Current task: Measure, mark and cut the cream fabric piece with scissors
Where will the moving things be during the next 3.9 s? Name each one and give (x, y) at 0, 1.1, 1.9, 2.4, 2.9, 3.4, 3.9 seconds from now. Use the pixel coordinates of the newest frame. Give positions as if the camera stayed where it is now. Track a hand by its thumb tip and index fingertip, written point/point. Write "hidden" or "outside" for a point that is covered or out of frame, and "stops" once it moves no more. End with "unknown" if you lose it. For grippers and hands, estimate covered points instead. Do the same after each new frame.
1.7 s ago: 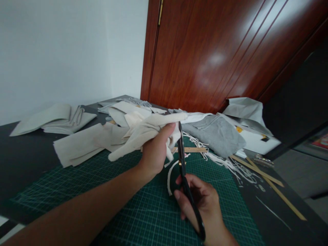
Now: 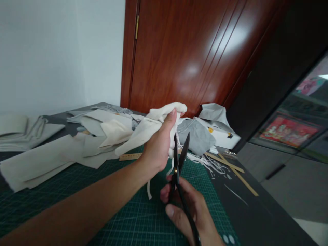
cream fabric piece: (155, 125) (179, 127) (170, 127) (171, 127) (174, 129) (175, 129) (177, 132)
black tailor scissors: (177, 178) (190, 165) (191, 165) (188, 165) (190, 164) (190, 165) (193, 165)
left hand: (175, 107)/(182, 111) (190, 116)/(197, 126) (192, 120)/(194, 120) (194, 121)/(192, 114) (192, 120)/(191, 121) (190, 120)/(190, 122) (191, 124)/(193, 131)
right hand: (165, 209)/(165, 181) (181, 182)/(180, 165) (183, 183)/(182, 166) (180, 185)/(180, 168) (180, 179)/(181, 168) (180, 180)/(182, 170) (182, 179)/(184, 169)

